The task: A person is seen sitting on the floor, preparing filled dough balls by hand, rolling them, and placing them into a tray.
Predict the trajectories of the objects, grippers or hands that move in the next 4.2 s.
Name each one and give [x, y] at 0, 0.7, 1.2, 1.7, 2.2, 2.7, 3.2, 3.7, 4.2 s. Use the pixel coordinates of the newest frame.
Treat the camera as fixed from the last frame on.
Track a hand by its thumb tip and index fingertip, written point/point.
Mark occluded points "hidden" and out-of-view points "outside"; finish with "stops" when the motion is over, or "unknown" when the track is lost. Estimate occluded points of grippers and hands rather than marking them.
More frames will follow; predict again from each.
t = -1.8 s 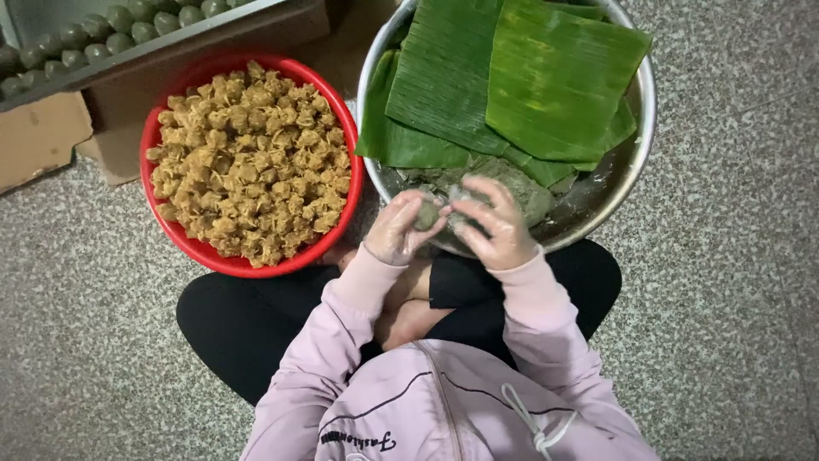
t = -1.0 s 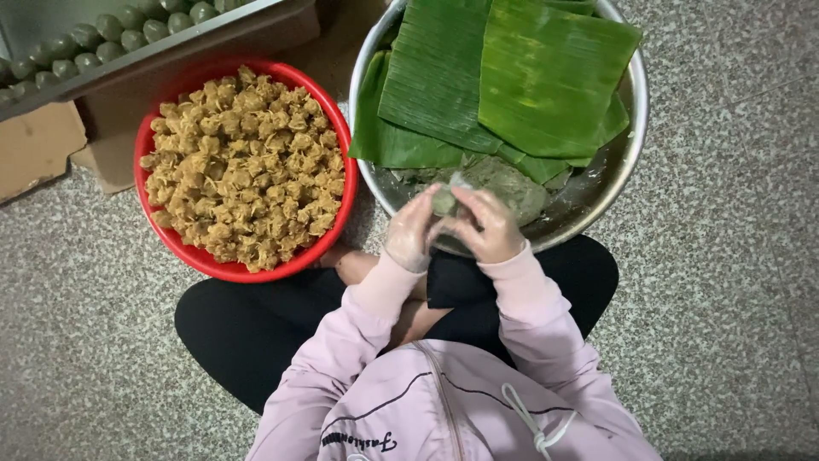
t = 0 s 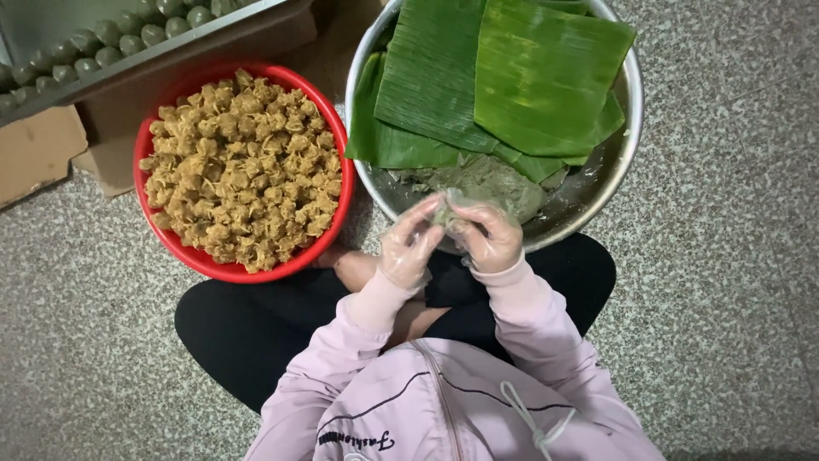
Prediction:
green dough ball: [445, 216] [427, 215] [432, 215] [436, 215] [440, 215] [430, 210] [308, 125] hidden hidden
left hand: [449, 230]/[441, 204] [437, 206]/[444, 200] [425, 216]/[449, 195] [407, 181]/[448, 158] [425, 197]/[447, 185] [414, 195]/[439, 179] [323, 146]/[307, 102] unknown
right hand: [448, 222]/[451, 208] [465, 218]/[463, 189] [435, 192]/[450, 141] [391, 243]/[382, 207] [475, 173]/[494, 132] [418, 260]/[440, 163] [478, 203]/[469, 171] [473, 193]/[467, 169] [492, 174]/[486, 151]

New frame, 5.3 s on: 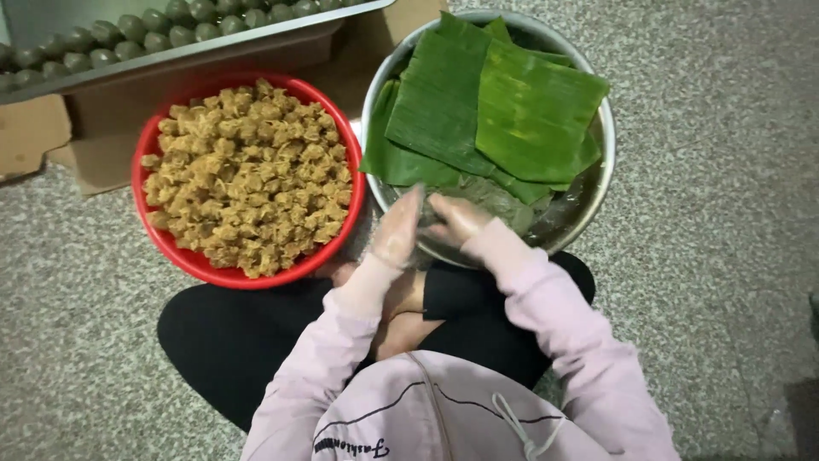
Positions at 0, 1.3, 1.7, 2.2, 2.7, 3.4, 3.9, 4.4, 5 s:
green dough ball: [429, 213] hidden [426, 234] [334, 255] [295, 256] [290, 252] [368, 249] [409, 253] [413, 259]
yellow filling ball: hidden hidden hidden hidden hidden [287, 194] [366, 251] [408, 256] [413, 263]
left hand: [420, 205]/[425, 187] [451, 253]/[448, 235] [428, 238]/[436, 224] [330, 256]/[336, 239] [292, 259]/[294, 234] [286, 254]/[282, 232] [378, 262]/[371, 232] [409, 270]/[406, 235] [422, 272]/[421, 242]
right hand: [430, 230]/[431, 208] [432, 220]/[446, 172] [421, 235]/[419, 216] [357, 210]/[339, 205] [299, 195]/[255, 157] [296, 205]/[262, 163] [362, 272]/[366, 224] [409, 270]/[418, 242] [408, 276]/[423, 244]

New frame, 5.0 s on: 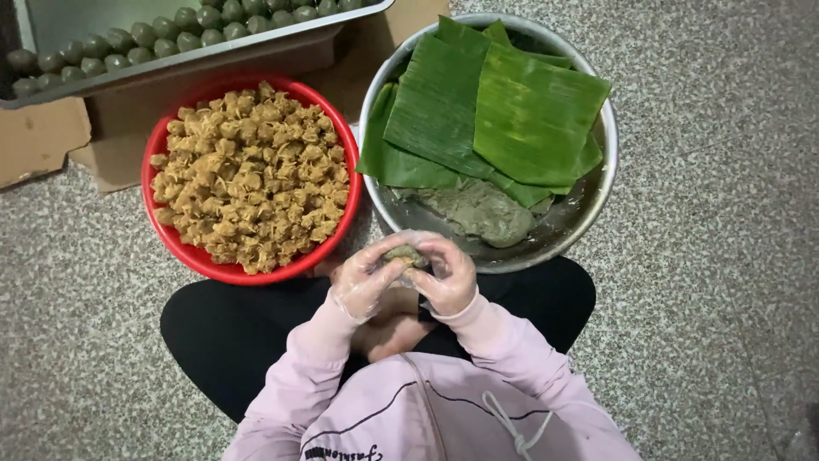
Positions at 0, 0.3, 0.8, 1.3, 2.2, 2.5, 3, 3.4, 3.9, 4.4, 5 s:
green dough ball: [404, 257] [404, 257] [403, 240] [406, 246] [417, 251] [425, 247] [401, 250] [409, 244] [412, 249] [409, 252] [412, 239]
yellow filling ball: [404, 261] [404, 261] [405, 252] [406, 245] hidden hidden hidden hidden hidden hidden hidden
left hand: [412, 270]/[411, 241] [412, 268]/[412, 238] [409, 255]/[398, 225] [408, 254]/[408, 222] [420, 271]/[420, 243] [424, 263]/[418, 233] [404, 250]/[410, 234] [396, 249]/[403, 232] [405, 252]/[408, 232] [411, 244]/[416, 237] [417, 257]/[401, 226]
right hand: [400, 274]/[416, 243] [395, 272]/[406, 236] [402, 262]/[404, 225] [398, 269]/[409, 225] [414, 269]/[416, 236] [415, 253]/[417, 240] [452, 239]/[451, 214] [410, 262]/[415, 236] [401, 259]/[409, 238] [406, 259]/[409, 244] [403, 250]/[414, 227]

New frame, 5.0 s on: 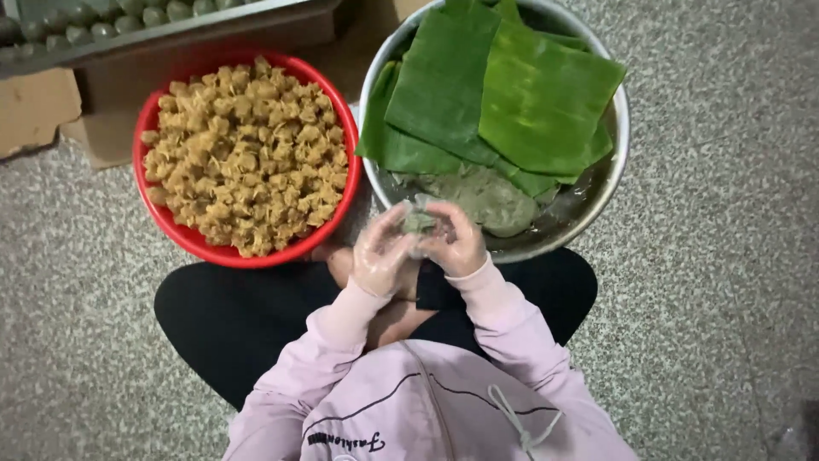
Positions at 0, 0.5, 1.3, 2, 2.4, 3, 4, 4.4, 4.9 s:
green dough ball: [418, 225] [417, 227] [407, 234] [409, 241] [413, 242] [407, 247] hidden hidden [421, 231]
left hand: [422, 244]/[407, 212] [425, 251]/[409, 218] [400, 221]/[411, 215] [402, 218]/[432, 224] [407, 235]/[424, 224] [405, 217]/[416, 251] [384, 202]/[412, 175] [396, 207]/[418, 192] [401, 213]/[429, 202]
right hand: [409, 236]/[421, 213] [409, 236]/[415, 215] [453, 227]/[448, 212] [400, 255]/[401, 231] [411, 244]/[415, 234] [414, 254]/[417, 241] [391, 237]/[394, 188] [398, 227]/[401, 182] [431, 256]/[436, 194]

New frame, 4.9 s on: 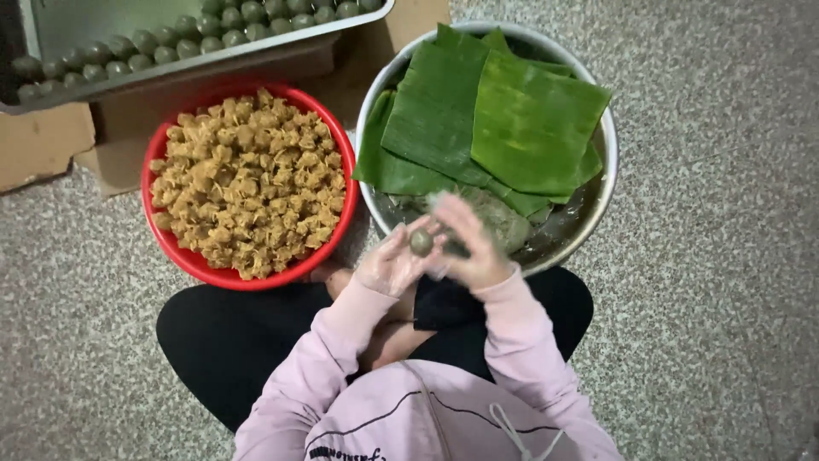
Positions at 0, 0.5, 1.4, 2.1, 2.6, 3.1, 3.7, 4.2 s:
green dough ball: [420, 242] [415, 245] [324, 145] hidden hidden hidden hidden hidden
green dough ball: hidden hidden hidden hidden hidden hidden [444, 221] [463, 222]
left hand: [399, 225]/[427, 214] [417, 230]/[417, 188] [332, 153]/[323, 129] outside [221, 62]/[231, 69] [431, 234]/[434, 228] [421, 221]/[424, 219] [462, 209]/[469, 198]
right hand: [427, 266]/[431, 206] [387, 283]/[402, 201] [454, 232]/[444, 187] [455, 198]/[446, 178] [466, 213]/[459, 193] [442, 206]/[459, 207] [446, 234]/[442, 219] [449, 245]/[453, 195]

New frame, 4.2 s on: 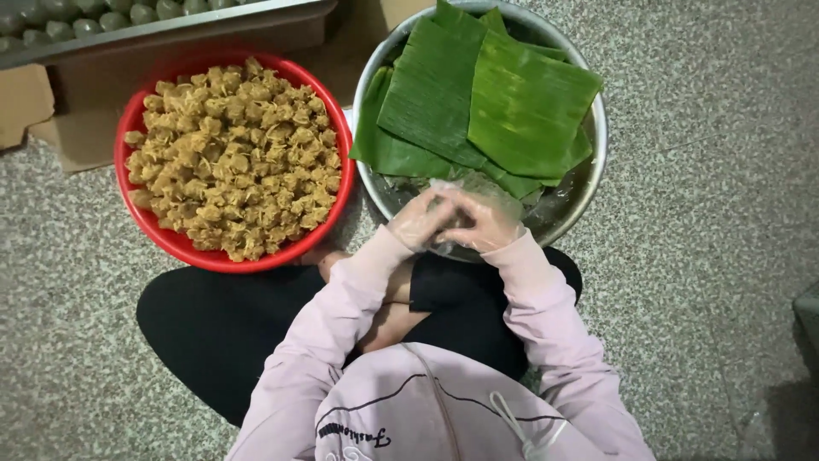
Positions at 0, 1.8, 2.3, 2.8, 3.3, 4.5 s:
green dough ball: [454, 220] hidden [360, 256] [286, 246] [301, 245] [355, 243]
yellow filling ball: hidden hidden hidden hidden [286, 177] [359, 247]
left hand: [454, 208]/[459, 198] [431, 264]/[437, 238] [342, 255]/[365, 247] [299, 258]/[298, 230] [309, 250]/[299, 231] [364, 251]/[355, 230]
right hand: [441, 242]/[446, 194] [413, 240]/[423, 178] [347, 264]/[342, 242] [286, 192]/[277, 176] [293, 196]/[274, 174] [371, 251]/[365, 249]

